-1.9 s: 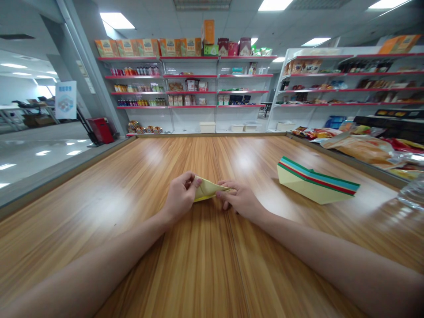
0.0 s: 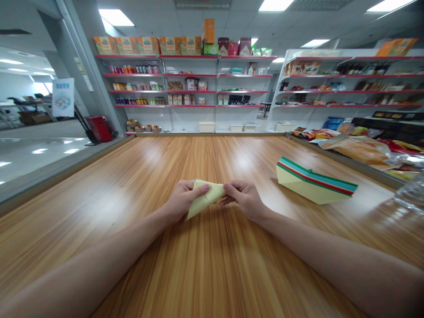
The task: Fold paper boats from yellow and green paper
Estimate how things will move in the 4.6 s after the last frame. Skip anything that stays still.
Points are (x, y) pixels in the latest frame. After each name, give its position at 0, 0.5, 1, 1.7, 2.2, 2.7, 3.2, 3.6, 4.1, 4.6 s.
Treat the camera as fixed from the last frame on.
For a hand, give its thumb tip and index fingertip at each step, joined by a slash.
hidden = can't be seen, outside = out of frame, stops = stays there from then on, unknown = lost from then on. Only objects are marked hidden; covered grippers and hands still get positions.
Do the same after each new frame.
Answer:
left hand: (211, 186)/(213, 197) (210, 188)/(217, 189) (212, 188)/(217, 189) (213, 185)/(212, 193) stops
right hand: (227, 184)/(222, 192) (226, 182)/(221, 189) (223, 185)/(218, 188) (219, 187)/(218, 196) (220, 187)/(219, 200) (218, 187)/(218, 201) (219, 188)/(220, 201) (219, 187)/(219, 201) (223, 182)/(220, 200) (234, 174)/(222, 201)

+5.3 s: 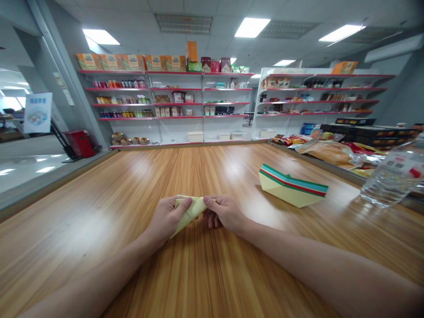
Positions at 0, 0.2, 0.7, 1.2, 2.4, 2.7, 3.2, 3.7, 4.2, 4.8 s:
folded yellow paper triangle: (189, 210) (190, 211) (188, 209) (188, 211) (189, 213) (191, 214) (190, 218) stops
left hand: (195, 200)/(198, 211) (195, 200)/(198, 210) (191, 197)/(194, 207) (194, 198)/(195, 214) (194, 195)/(197, 214) (199, 201)/(200, 215) (200, 207)/(202, 216) stops
right hand: (205, 197)/(202, 214) (206, 196)/(202, 216) (215, 186)/(207, 210) (206, 197)/(208, 216) (200, 208)/(209, 222) (208, 196)/(211, 218) (211, 193)/(215, 217) (210, 194)/(216, 216) (210, 195)/(219, 214) (212, 192)/(217, 217)

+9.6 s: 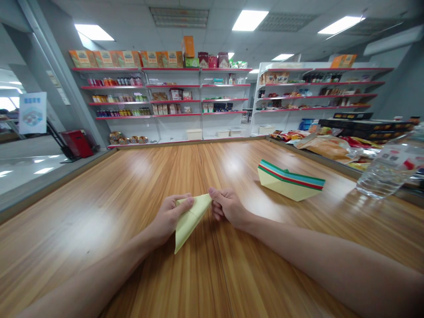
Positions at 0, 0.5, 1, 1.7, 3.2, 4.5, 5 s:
folded yellow paper triangle: (189, 217) (189, 216) (201, 223) stops
left hand: (196, 200)/(196, 210) (197, 199)/(200, 207) (202, 208)/(209, 222) (203, 209)/(210, 222) (203, 206)/(209, 219) stops
right hand: (211, 188)/(221, 207) (211, 187)/(222, 206) (205, 201)/(216, 222) (206, 196)/(211, 218) (203, 201)/(212, 223) stops

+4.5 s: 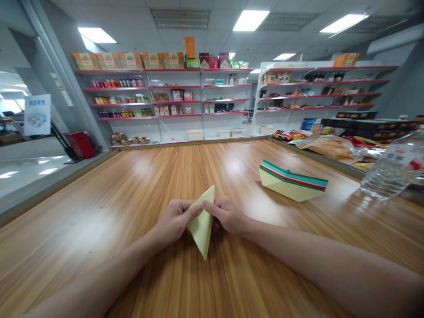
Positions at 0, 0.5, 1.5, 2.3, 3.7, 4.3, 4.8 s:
folded yellow paper triangle: (202, 223) (202, 223) (200, 218) (202, 227) (199, 209) stops
left hand: (203, 208)/(210, 219) (204, 209)/(211, 220) (202, 204)/(207, 214) (206, 211)/(210, 223) (200, 199)/(202, 213) (199, 196)/(199, 212) (197, 198)/(195, 213)
right hand: (203, 203)/(211, 225) (203, 203)/(212, 226) (201, 208)/(212, 227) (209, 193)/(215, 216) (201, 205)/(210, 228) (198, 209)/(211, 231) (199, 210)/(209, 232)

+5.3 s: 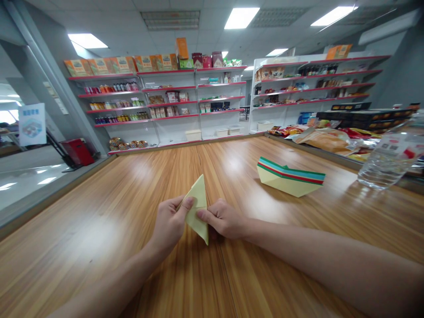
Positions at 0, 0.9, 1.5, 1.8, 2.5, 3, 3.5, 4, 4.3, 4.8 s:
folded yellow paper triangle: (197, 208) (195, 205) (192, 203) (190, 201) (186, 198) (186, 199) (189, 203) (187, 199) (192, 203) (198, 218)
left hand: (194, 199)/(194, 215) (190, 196)/(192, 210) (187, 194)/(189, 208) (185, 194)/(188, 207) (181, 192)/(185, 199) (185, 192)/(186, 199) (188, 194)/(191, 200) (186, 191)/(188, 202) (190, 194)/(192, 206) (199, 204)/(199, 219)
right hand: (198, 213)/(214, 233) (197, 214)/(211, 237) (195, 217)/(209, 239) (195, 216)/(208, 237) (195, 219)/(208, 234) (196, 220)/(210, 232) (195, 228)/(214, 238) (193, 224)/(209, 240) (195, 216)/(207, 235) (196, 213)/(214, 229)

